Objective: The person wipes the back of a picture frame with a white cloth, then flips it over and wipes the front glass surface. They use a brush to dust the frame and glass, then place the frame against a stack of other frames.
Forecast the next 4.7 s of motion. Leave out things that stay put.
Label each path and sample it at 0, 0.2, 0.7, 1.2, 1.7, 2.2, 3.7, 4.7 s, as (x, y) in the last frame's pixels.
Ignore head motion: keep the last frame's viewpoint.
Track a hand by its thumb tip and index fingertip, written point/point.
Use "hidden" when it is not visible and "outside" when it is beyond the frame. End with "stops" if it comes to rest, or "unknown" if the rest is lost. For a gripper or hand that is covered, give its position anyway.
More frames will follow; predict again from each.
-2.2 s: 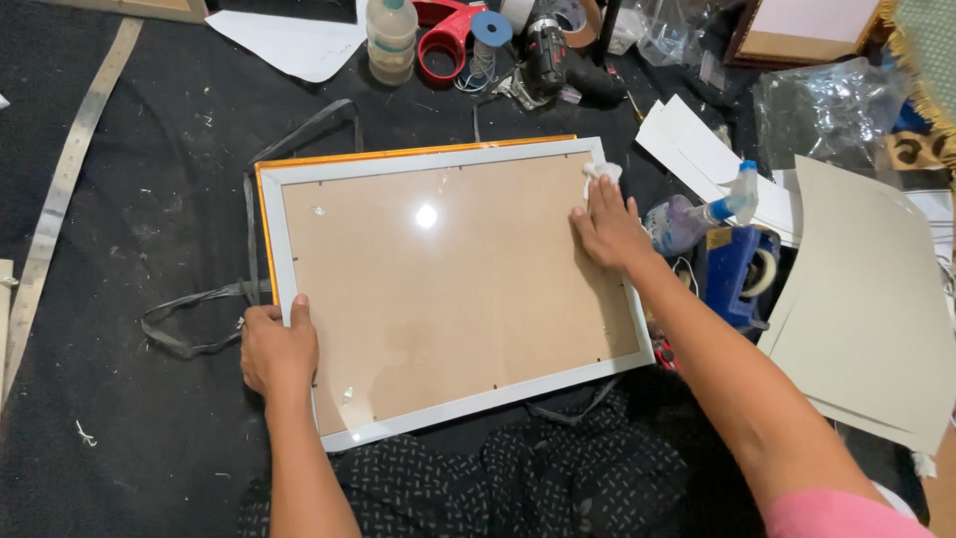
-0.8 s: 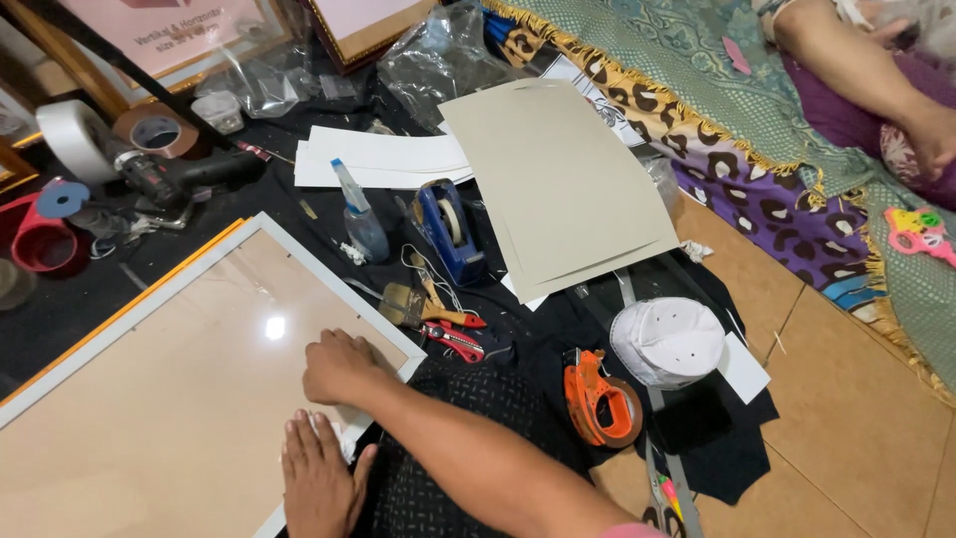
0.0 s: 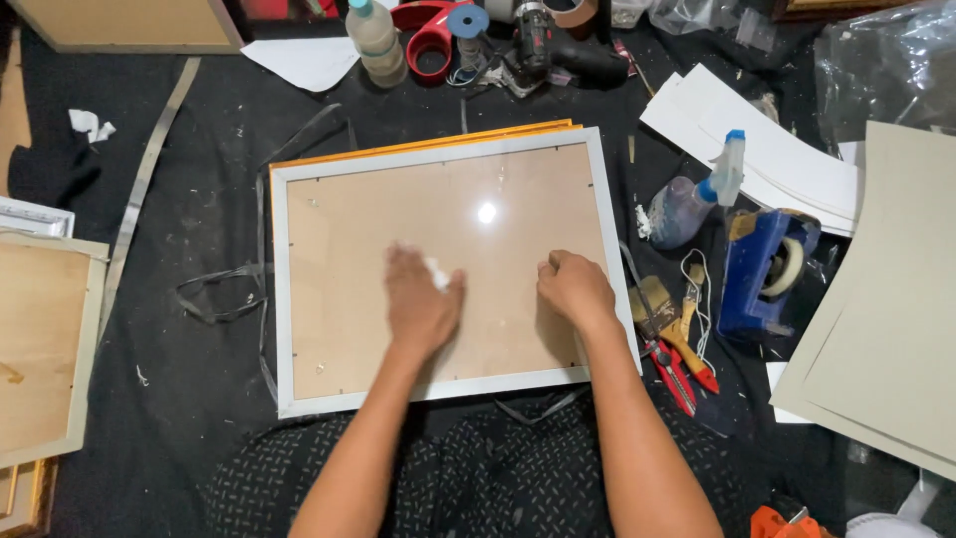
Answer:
gold picture frame with tulip print and white-edged back: (451, 272) (448, 272) (448, 272) (448, 272) (448, 272) (450, 277) (388, 302) (442, 270)
crumpled white cloth: (433, 273) (558, 249) (479, 299) (373, 335) (591, 312) (686, 296) stops
left hand: (460, 272)/(415, 256) (524, 221)/(538, 222) (393, 276)/(479, 261) (344, 301)/(386, 298) (430, 318)/(437, 288) (308, 294)/(287, 299) (117, 319)/(161, 313) (296, 276)/(292, 285)
right hand: (551, 268)/(556, 259) (576, 254)/(573, 244) (484, 295)/(486, 274) (597, 292)/(596, 289) (605, 309)/(607, 293) (595, 271)/(622, 268) (668, 273)/(648, 213) (589, 236)/(610, 228)

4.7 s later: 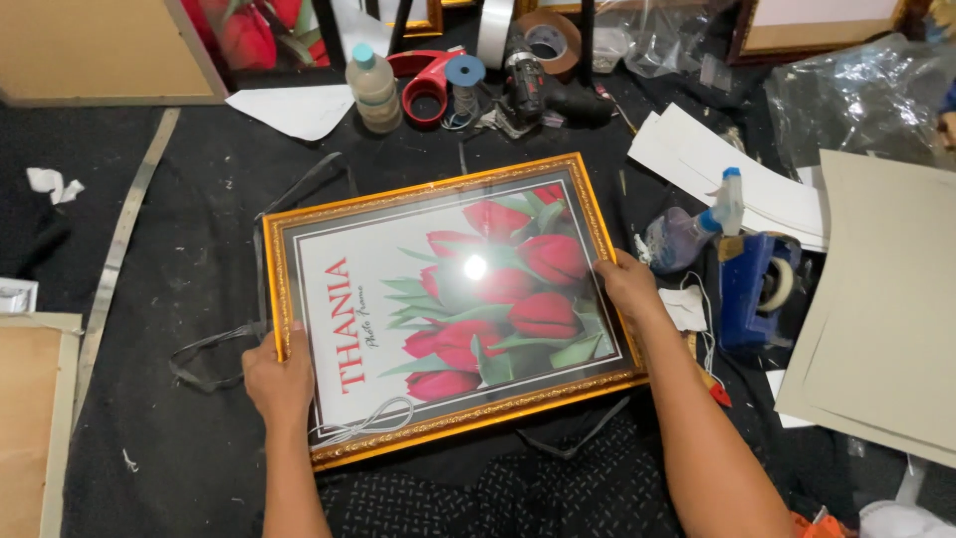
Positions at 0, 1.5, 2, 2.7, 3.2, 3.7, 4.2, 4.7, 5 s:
gold picture frame with tulip print and white-edged back: (448, 306) (446, 308) (446, 308) (446, 308) (446, 308) (428, 307) (452, 294) (445, 294) (428, 310)
crumpled white cloth: (683, 308) (520, 335) (543, 333) (539, 344) (555, 334) (585, 341) (573, 227) (546, 182) (577, 323)
left hand: (296, 328)/(289, 337) (521, 354)/(508, 337) (537, 361)/(509, 333) (533, 352)/(529, 329) (557, 348)/(534, 319) (639, 410)/(620, 358) (602, 261)/(586, 229) (596, 222)/(563, 191) (641, 373)/(614, 329)
right hand: (588, 261)/(603, 251) (550, 349)/(538, 318) (580, 339)/(568, 318) (579, 338)/(585, 307) (589, 339)/(578, 325) (599, 302)/(605, 294) (628, 245)/(641, 246) (614, 232)/(625, 241) (613, 238)/(618, 246)

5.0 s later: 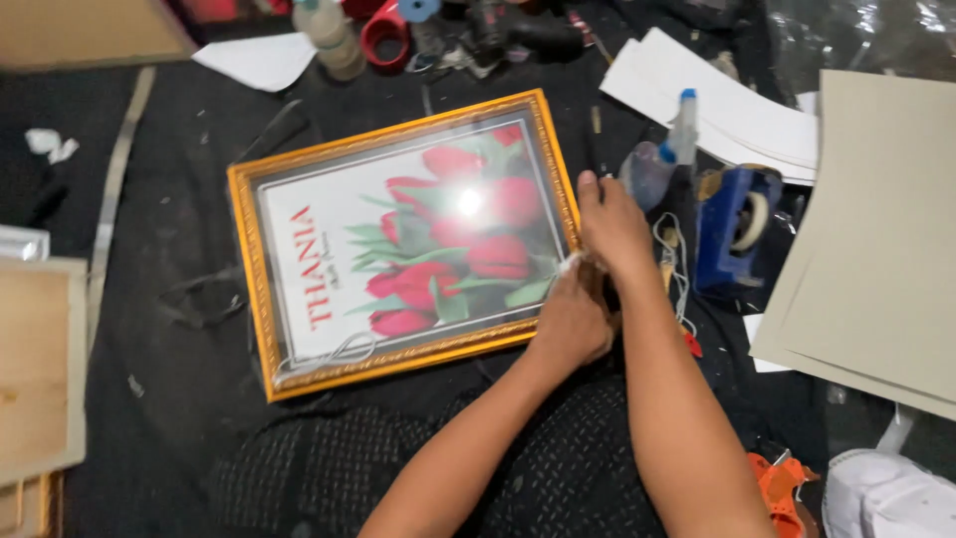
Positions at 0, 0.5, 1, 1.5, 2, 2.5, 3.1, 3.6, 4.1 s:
gold picture frame with tulip print and white-edged back: (406, 242) (432, 226) (419, 239) (382, 238) (359, 230) (402, 233) (423, 242) (406, 239) (405, 240)
crumpled white cloth: (569, 269) (437, 332) (437, 326) (352, 344) (278, 234) (294, 143) (530, 201) (354, 334) (567, 279)
left hand: (619, 314)/(597, 271) (470, 386)/(443, 340) (360, 280)/(360, 263) (235, 262)/(264, 275) (203, 260)/(229, 269) (276, 260)/(270, 264) (300, 261)/(290, 269) (286, 253)/(283, 256) (290, 250)/(282, 258)
right hand: (589, 170)/(601, 182) (546, 239)/(559, 233) (441, 378)/(437, 334) (375, 386)/(347, 363) (288, 282)/(278, 246) (289, 179)/(302, 149) (500, 242)/(532, 207) (308, 381)/(351, 337) (512, 298)/(559, 285)

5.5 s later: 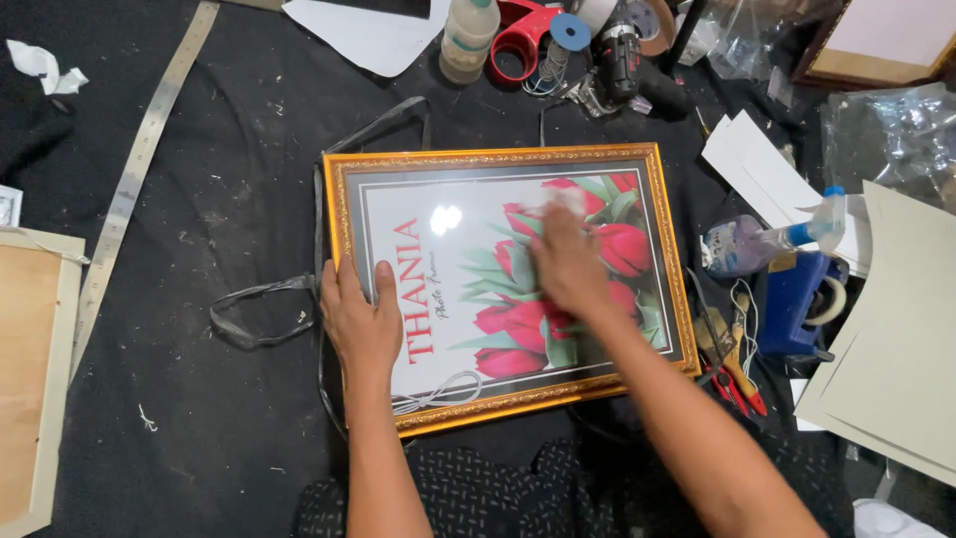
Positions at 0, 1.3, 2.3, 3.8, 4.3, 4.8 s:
gold picture frame with tulip print and white-edged back: (511, 284) (513, 286) (520, 279) (528, 289) (534, 282) (526, 280)
crumpled white cloth: (563, 202) (495, 384) (582, 141) (569, 357) (692, 280) (692, 280)
left hand: (379, 266)/(347, 258) (309, 270)/(313, 266) (287, 279)/(325, 280) (467, 368)/(403, 347) (387, 323)/(328, 324) (363, 302)/(347, 321)
right hand: (529, 242)/(545, 214) (496, 450)/(492, 394) (552, 155)/(564, 161) (568, 396)/(558, 356) (672, 289)/(678, 300) (667, 280)/(687, 281)

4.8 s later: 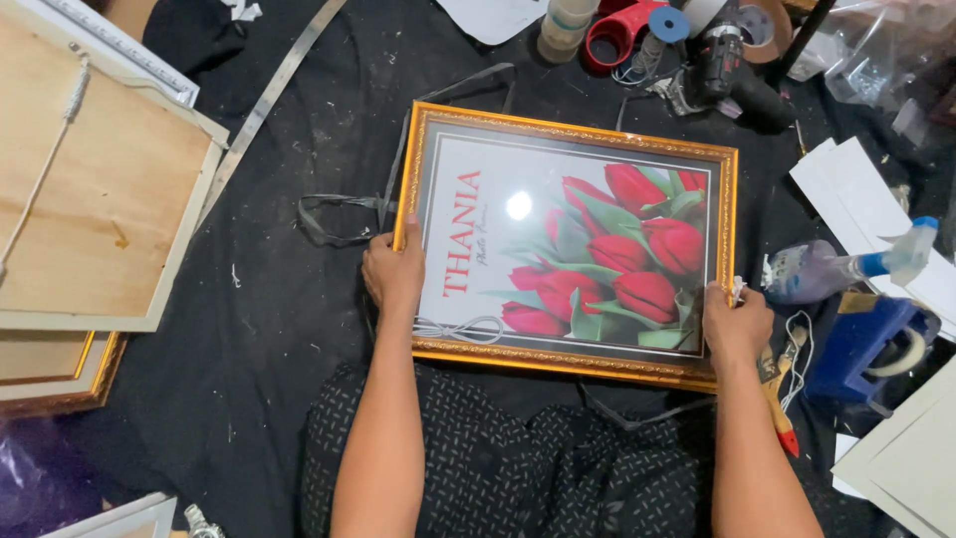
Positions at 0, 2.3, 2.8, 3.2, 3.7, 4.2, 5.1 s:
gold picture frame with tulip print and white-edged back: (565, 247) outside outside outside outside outside outside
left hand: (414, 220)/(399, 239) outside outside outside outside outside (224, 477)/(219, 447)

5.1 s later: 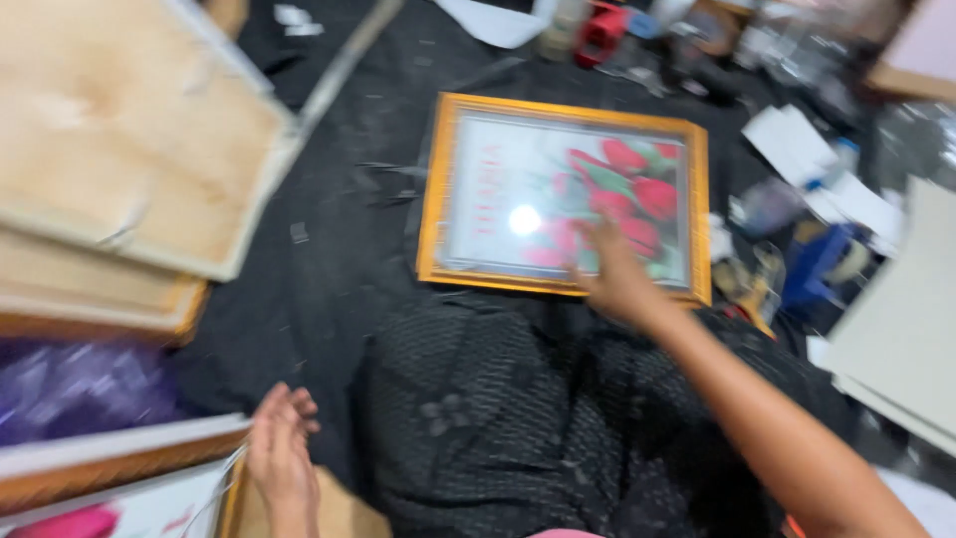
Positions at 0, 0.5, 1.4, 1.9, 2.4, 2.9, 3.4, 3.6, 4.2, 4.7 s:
crumpled white cloth: (719, 239) (711, 225) (609, 226) (588, 232) (594, 229) (573, 227) (647, 321) (645, 315) (634, 303) (733, 285)
wooden paintbrush with red tip: (742, 296) (742, 296) (742, 296) (742, 296) (742, 296) (742, 296) (742, 302) (754, 297) (702, 235) (770, 212)
left hand: (288, 409)/(280, 389) (499, 188)/(496, 170) (605, 243)/(602, 233) (573, 227)/(573, 231) (591, 241)/(588, 237) (563, 226)/(563, 222) (635, 321)/(646, 300) (616, 290)/(620, 265) (632, 324)/(634, 312) (727, 329)/(738, 304)
right hand: (564, 266)/(569, 221) (713, 237)/(716, 235) (622, 223)/(622, 219) (597, 231)/(595, 230) (603, 227)/(600, 225) (723, 239)/(724, 238) (754, 343)/(761, 341) (769, 340)/(780, 341) (717, 230)/(723, 234) (797, 213)/(801, 216)

